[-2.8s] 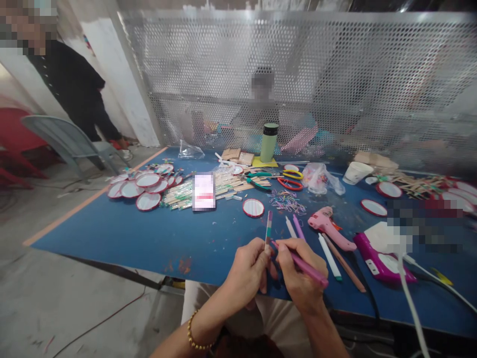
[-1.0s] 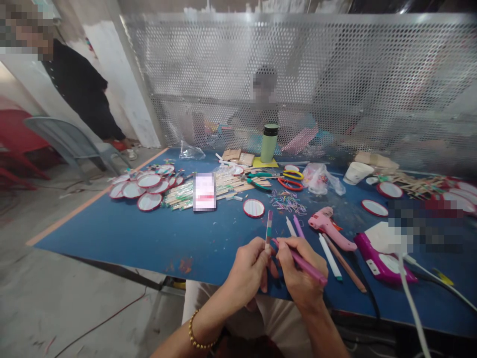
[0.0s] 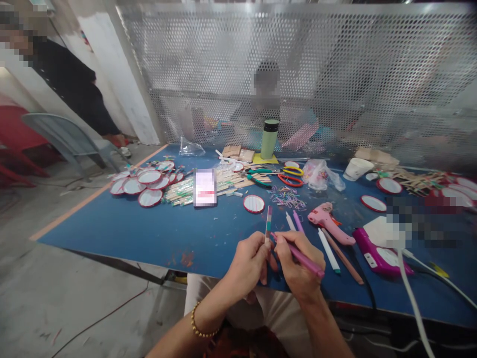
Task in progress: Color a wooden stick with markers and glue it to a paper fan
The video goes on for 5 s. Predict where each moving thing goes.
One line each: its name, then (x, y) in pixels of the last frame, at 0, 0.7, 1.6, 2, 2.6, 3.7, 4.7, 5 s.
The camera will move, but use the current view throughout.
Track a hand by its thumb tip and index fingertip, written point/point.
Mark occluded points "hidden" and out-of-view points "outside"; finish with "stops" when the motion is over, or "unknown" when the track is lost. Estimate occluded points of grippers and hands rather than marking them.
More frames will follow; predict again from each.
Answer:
wooden stick with colored stripes: (268, 223) (269, 224) (268, 224) (268, 224) (268, 224) (268, 224) (274, 222) (276, 206)
pink marker: (299, 256) (299, 255) (299, 256) (297, 256) (298, 256) (300, 253) (315, 235) (322, 220)
left hand: (276, 238)/(270, 253) (276, 237)/(270, 254) (274, 239)/(270, 252) (274, 239)/(269, 253) (273, 239)/(270, 253) (276, 237)/(271, 251) (287, 242)/(277, 239) (288, 225)/(276, 225)
right hand: (281, 236)/(274, 240) (281, 235)/(274, 239) (281, 236)/(274, 240) (279, 236)/(273, 241) (280, 237)/(273, 242) (280, 233)/(273, 238) (294, 220)/(292, 227) (300, 206)/(297, 210)

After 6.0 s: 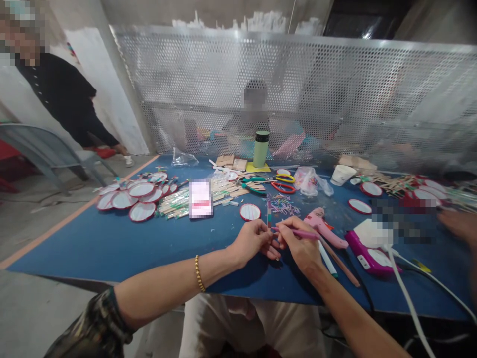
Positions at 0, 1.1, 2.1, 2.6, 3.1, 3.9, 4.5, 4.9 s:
pink marker: (297, 233) (297, 235) (294, 233) (293, 234) (293, 233) (294, 235) (310, 256) (311, 263)
right hand: (278, 223)/(279, 232) (279, 224)/(278, 232) (278, 222)/(276, 228) (276, 223)/(275, 230) (277, 224)/(276, 232) (279, 225)/(277, 234) (294, 248)/(290, 237) (307, 267)/(295, 241)

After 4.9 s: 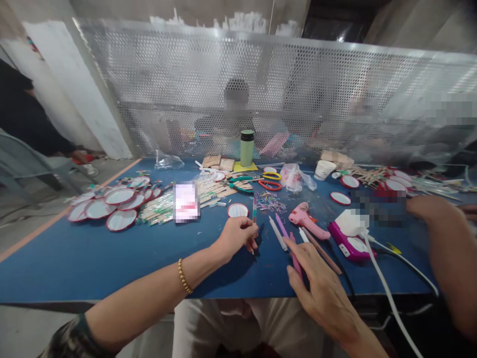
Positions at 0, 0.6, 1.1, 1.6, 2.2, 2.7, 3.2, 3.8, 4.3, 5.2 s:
wooden stick with colored stripes: (254, 213) (256, 214) (255, 224) (257, 228) (253, 234) (253, 227) (254, 224) (254, 224) (252, 222) (252, 233)
pink marker: (295, 258) (289, 230) (296, 236) stops
pink hot glue gun: (306, 219) (306, 219) (306, 219) (306, 219) (306, 219) (303, 216) (301, 216) (299, 215) (319, 207) (346, 210)
round paper fan with red rim: hidden hidden hidden hidden hidden hidden hidden (284, 213) (284, 213) (299, 208)
left hand: (258, 227)/(255, 233) (258, 230)/(255, 238) (256, 236)/(254, 228) (258, 235)/(259, 237) (253, 233)/(255, 234) (257, 246)/(255, 246) (255, 244)/(257, 245) (258, 245)/(255, 246) (255, 238)/(255, 241) (288, 208)/(291, 212)
right hand: (292, 262)/(280, 237) (295, 236)/(297, 244) (295, 240)/(298, 248) (291, 272)/(286, 282) (304, 246)/(300, 254) (311, 219)/(311, 222) (305, 221)/(308, 223) (301, 220)/(296, 212) (320, 217)/(307, 215) (348, 229)/(336, 219)

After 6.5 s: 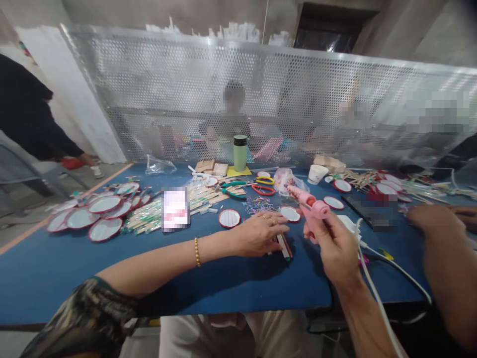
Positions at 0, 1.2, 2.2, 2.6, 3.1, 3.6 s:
pink hot glue gun: (310, 208) (277, 235) (274, 236) stops
left hand: (279, 244)/(287, 231) (263, 292)/(245, 265) (263, 293)/(245, 267) (262, 292)/(245, 267) (263, 291)/(251, 257) (263, 290)/(249, 258)
right hand: (310, 216)/(301, 216) (280, 243)/(284, 252) (276, 244)/(284, 256) stops

